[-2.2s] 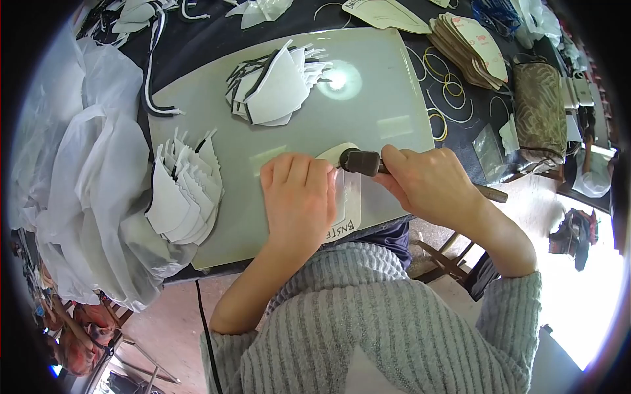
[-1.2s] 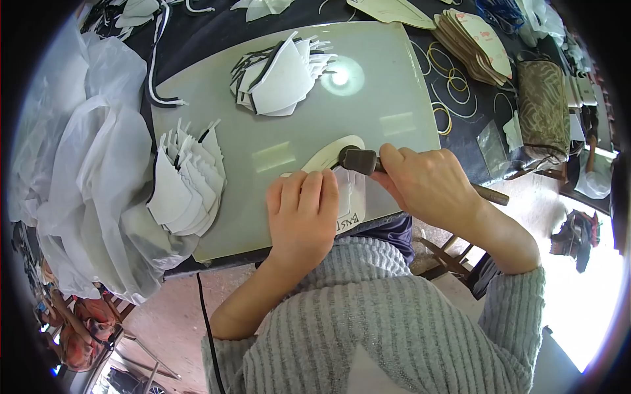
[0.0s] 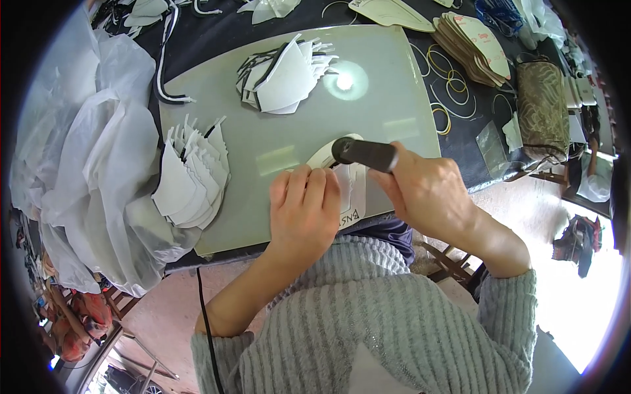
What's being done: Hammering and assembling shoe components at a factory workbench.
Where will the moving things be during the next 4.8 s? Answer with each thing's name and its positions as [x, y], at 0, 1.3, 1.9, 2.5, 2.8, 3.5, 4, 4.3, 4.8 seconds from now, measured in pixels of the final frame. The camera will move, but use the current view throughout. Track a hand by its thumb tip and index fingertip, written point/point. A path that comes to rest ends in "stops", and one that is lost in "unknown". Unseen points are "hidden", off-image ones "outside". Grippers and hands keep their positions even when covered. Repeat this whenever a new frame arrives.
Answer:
cobbler's hammer with wooden handle: [380, 160] [375, 161] [366, 172] [371, 171] [375, 173] [371, 174] [362, 184] [364, 180] [357, 188]
cream cardboard template with lettering: [355, 198] [356, 200] [357, 203] [353, 208] [352, 209] [349, 212] [346, 216] [344, 216] [343, 219]
white shoe piece with black trim: [343, 187] [347, 191] [347, 196] [342, 196] [344, 196] [341, 198] [339, 204] [339, 202] [334, 210]
left hand: [325, 194]/[329, 174] [322, 200]/[330, 181] [325, 196]/[329, 182] [316, 200]/[322, 186] [318, 206]/[330, 188] [314, 207]/[323, 194] [313, 206]/[320, 194] [310, 210]/[320, 198] [305, 215]/[311, 205]
right hand: [367, 179]/[396, 173] [368, 177]/[394, 173] [366, 185]/[391, 179] [364, 185]/[391, 180] [364, 187]/[390, 179] [364, 191]/[391, 181] [361, 197]/[385, 187] stops

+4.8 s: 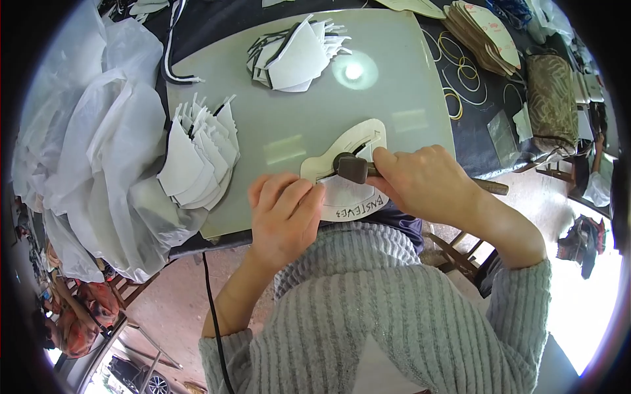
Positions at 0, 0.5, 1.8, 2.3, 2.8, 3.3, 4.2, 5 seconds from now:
cobbler's hammer with wooden handle: [369, 169] [363, 176] [349, 157] [396, 123] [379, 107] [370, 104] [364, 101] [370, 104]
cream cardboard template with lettering: [354, 201] [329, 198] [351, 211] [390, 211] [390, 220] [365, 225] stops
white shoe piece with black trim: [345, 191] [339, 197] [339, 185] [345, 172] [351, 153] [350, 148] [254, 151] [170, 156]
left hand: [315, 196]/[322, 185] [314, 195]/[322, 184] [312, 191]/[309, 187] [333, 188]/[319, 155] [360, 166]/[328, 164] [342, 160]/[325, 166] [218, 146]/[221, 156] [297, 51]/[283, 41]
right hand: [371, 180]/[395, 168] [368, 187]/[388, 168] [353, 171]/[375, 160] [388, 148]/[409, 142] [379, 110]/[374, 137] [369, 107]/[366, 131] [358, 108]/[365, 133] [362, 106]/[367, 136]

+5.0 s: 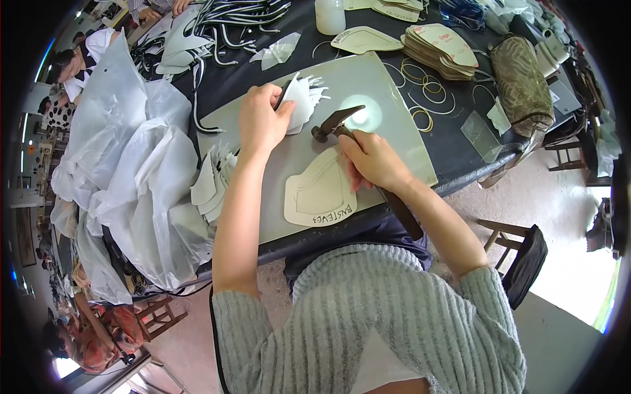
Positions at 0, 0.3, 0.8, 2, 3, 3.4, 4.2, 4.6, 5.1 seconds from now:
cobbler's hammer with wooden handle: [347, 135] [340, 132] [336, 125] [334, 146] [370, 134] [372, 141] [372, 159] [371, 160] [369, 154]
white shoe piece with black trim: [294, 101] [284, 95] [327, 183] [323, 189] [333, 182] [335, 190] [343, 189] stops
left hand: [290, 104]/[278, 98] [284, 99]/[268, 90] [325, 186]/[309, 167] [310, 193]/[293, 178] [323, 215]/[337, 192] [329, 190]/[320, 170] [331, 184]/[330, 176] [335, 186]/[332, 173] [335, 190]/[335, 175]
right hand: [341, 138]/[351, 161] [336, 136]/[345, 159] [325, 135]/[339, 149] [334, 180]/[348, 153] [372, 146]/[385, 141] [363, 159]/[383, 150] [370, 175]/[388, 165] [370, 174]/[387, 164] [370, 168]/[387, 157]

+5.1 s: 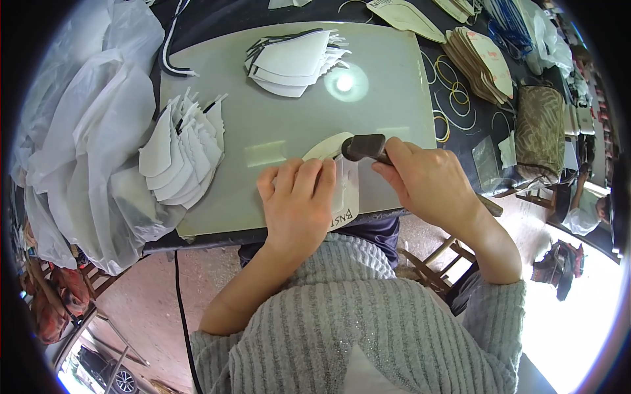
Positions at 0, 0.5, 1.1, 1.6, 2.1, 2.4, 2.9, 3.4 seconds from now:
cobbler's hammer with wooden handle: [381, 152] [370, 156] [372, 158] [385, 135] [375, 155] [376, 153] [370, 160] [368, 162]
left hand: [325, 181]/[331, 164] [324, 185]/[329, 164] [323, 184]/[328, 168] [323, 178]/[327, 162] [323, 159]/[322, 155] [317, 180]/[330, 166] [321, 183]/[331, 166] [318, 190]/[325, 171]
right hand: [376, 169]/[400, 163] [369, 168]/[393, 159] [370, 171]/[395, 161] [378, 154]/[403, 150] [371, 169]/[395, 165] [375, 167]/[397, 162] [367, 171]/[390, 163] [365, 172]/[390, 165]

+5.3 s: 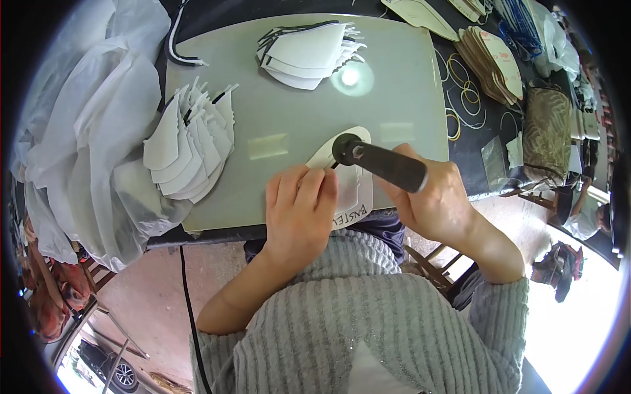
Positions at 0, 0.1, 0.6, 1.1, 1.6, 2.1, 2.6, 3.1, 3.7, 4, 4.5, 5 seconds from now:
cobbler's hammer with wooden handle: [388, 167] [375, 168] [380, 170] [392, 145] [388, 154] [359, 183] [371, 187] [360, 186] [356, 198] [349, 202] [338, 195] [416, 124]
cream cardboard template with lettering: [357, 197] [357, 198] [355, 201] [351, 196] [353, 196] [345, 209] [341, 208] [338, 213] [322, 217] [320, 220] [321, 218] [336, 195]
white shoe piece with black trim: [346, 187] [344, 189] [345, 191] [342, 183] [341, 183] [339, 199] [340, 197] [334, 204] [325, 209] [320, 214] [322, 211] [333, 194]
left hand: [326, 196]/[327, 176] [326, 192]/[329, 175] [319, 197]/[325, 179] [316, 195]/[325, 181] [316, 192]/[322, 179] [318, 199]/[320, 183] [311, 208]/[317, 188] [309, 210]/[312, 192] [304, 206]/[308, 195] [304, 207]/[307, 196] [299, 206]/[297, 202] [298, 199]/[295, 196]
right hand: [367, 184]/[394, 176] [367, 182]/[396, 177] [367, 184]/[396, 178] [382, 168]/[405, 164] [382, 168]/[407, 166] [362, 194]/[387, 185] [363, 195]/[388, 185] [356, 196]/[381, 185] [356, 204]/[381, 188] [350, 209]/[374, 195] [341, 203]/[369, 196] [398, 147]/[404, 154]

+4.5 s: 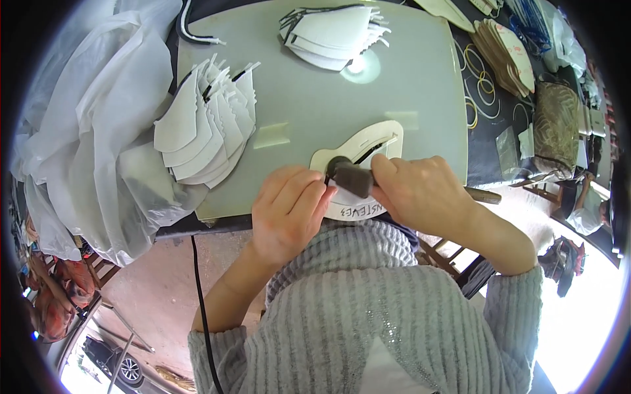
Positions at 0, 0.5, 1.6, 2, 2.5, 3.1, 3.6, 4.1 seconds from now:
cobbler's hammer with wooden handle: [363, 180] [443, 112] [426, 124] [393, 116] [392, 95] [404, 102] [412, 91] [437, 103]
cream cardboard template with lettering: [353, 202] [361, 180] [366, 153] stops
white shoe piece with black trim: [346, 196] [359, 178] [358, 164] [366, 154] hidden hidden hidden hidden
white shoe piece with black trim: [333, 29] [333, 29] [333, 29] [333, 29] [333, 29] [339, 33] [344, 31] [418, 96]
left hand: [321, 192]/[321, 187] [321, 184]/[321, 180] [383, 181]/[354, 166] [366, 152]/[360, 154] [115, 132]/[112, 155] [330, 48]/[326, 30] [340, 24]/[325, 23] [402, 96]/[423, 69]
right hand: [366, 189]/[393, 182] [426, 133]/[430, 140] [415, 135]/[420, 147] [389, 126]/[381, 143] [385, 96]/[376, 119] [401, 102]/[390, 124] [405, 91]/[394, 112] [428, 98]/[407, 110]

